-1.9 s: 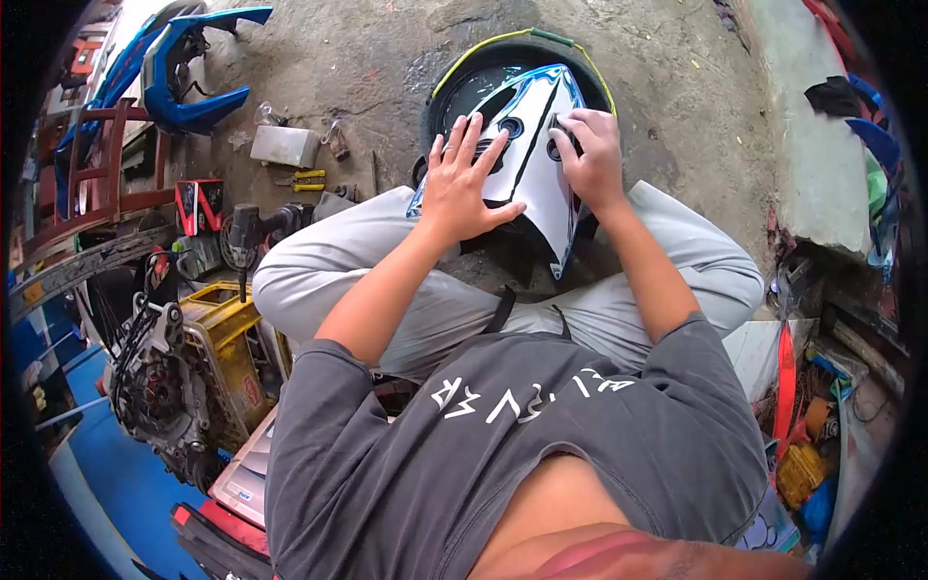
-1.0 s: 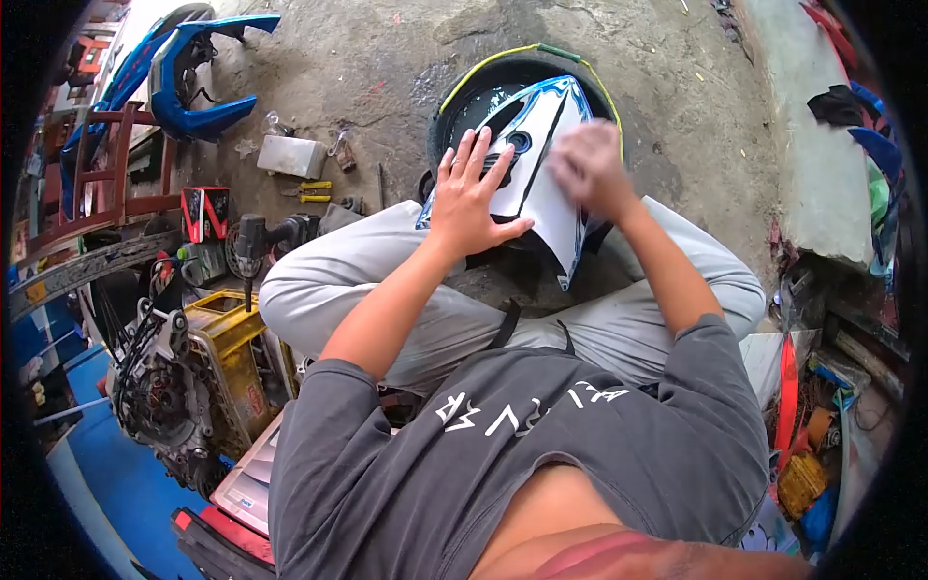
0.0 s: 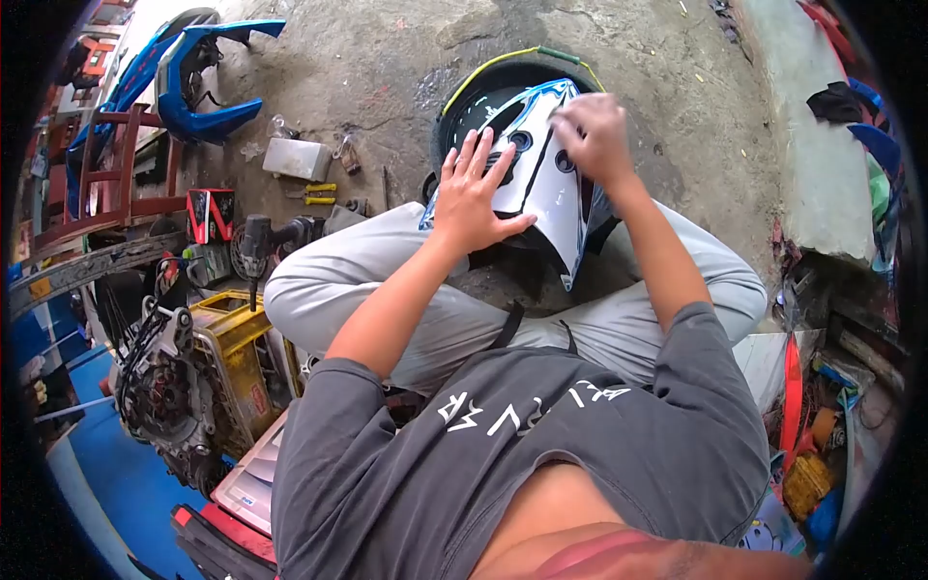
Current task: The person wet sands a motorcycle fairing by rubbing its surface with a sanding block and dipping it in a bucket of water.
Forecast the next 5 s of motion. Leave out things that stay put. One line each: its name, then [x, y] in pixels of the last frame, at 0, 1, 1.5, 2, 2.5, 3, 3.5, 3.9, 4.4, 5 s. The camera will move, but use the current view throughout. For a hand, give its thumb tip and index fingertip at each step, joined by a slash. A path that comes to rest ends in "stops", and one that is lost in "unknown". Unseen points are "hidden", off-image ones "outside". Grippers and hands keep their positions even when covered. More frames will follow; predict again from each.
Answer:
small sanding block: [568, 122] hidden hidden [524, 107] [562, 93] [520, 109] [547, 98] [522, 113] [536, 100] [516, 115]
right hand: [557, 124]/[562, 117] [549, 106]/[552, 101] [528, 114]/[532, 109] [511, 109]/[516, 105] [548, 97]/[549, 93] [515, 112]/[511, 108] [540, 96]/[537, 90] [517, 112]/[517, 106] [525, 104]/[520, 101] [507, 114]/[505, 112]

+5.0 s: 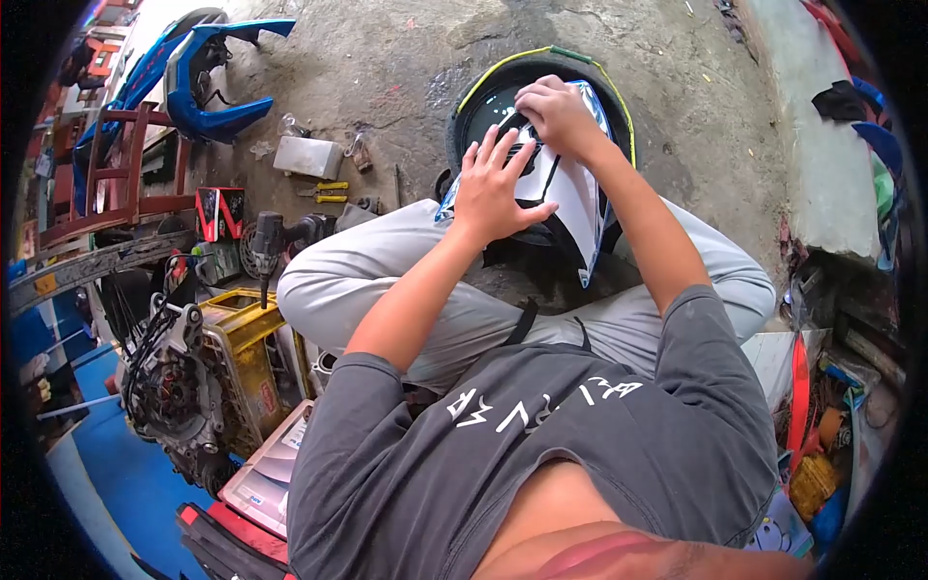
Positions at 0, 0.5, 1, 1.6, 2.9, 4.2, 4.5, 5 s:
small sanding block: [531, 113] [551, 95] [529, 112] [577, 85] [526, 110] [566, 96] [549, 110] [549, 110]
right hand: [522, 112]/[519, 110] [542, 93]/[540, 92] [529, 105]/[526, 103] [571, 84]/[565, 81] [523, 108]/[520, 107] [563, 94]/[559, 91] [544, 113]/[538, 107] [544, 108]/[540, 106]

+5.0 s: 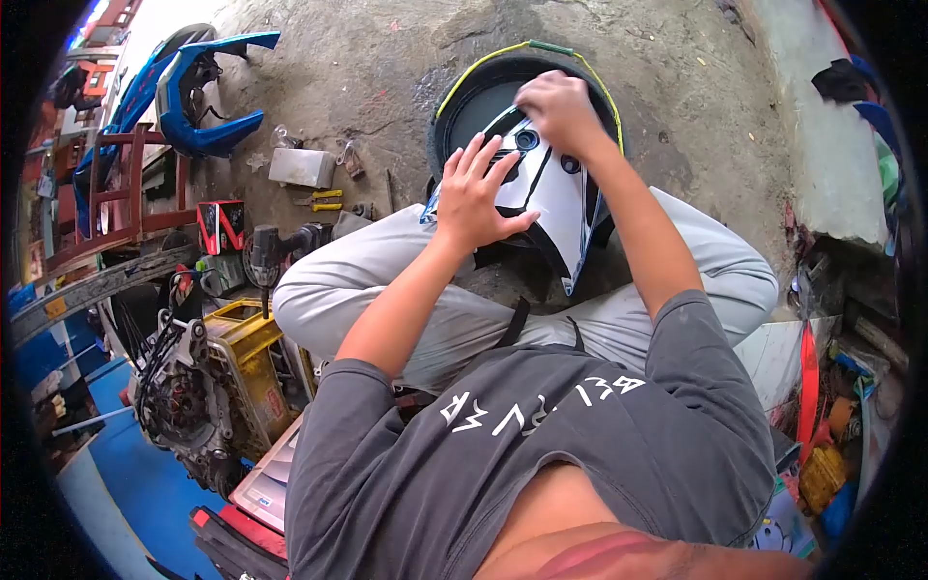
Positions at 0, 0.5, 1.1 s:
small sanding block: [529, 107] [549, 97] [551, 101]
right hand: [524, 106]/[519, 104] [541, 97]/[538, 95] [546, 102]/[540, 99]

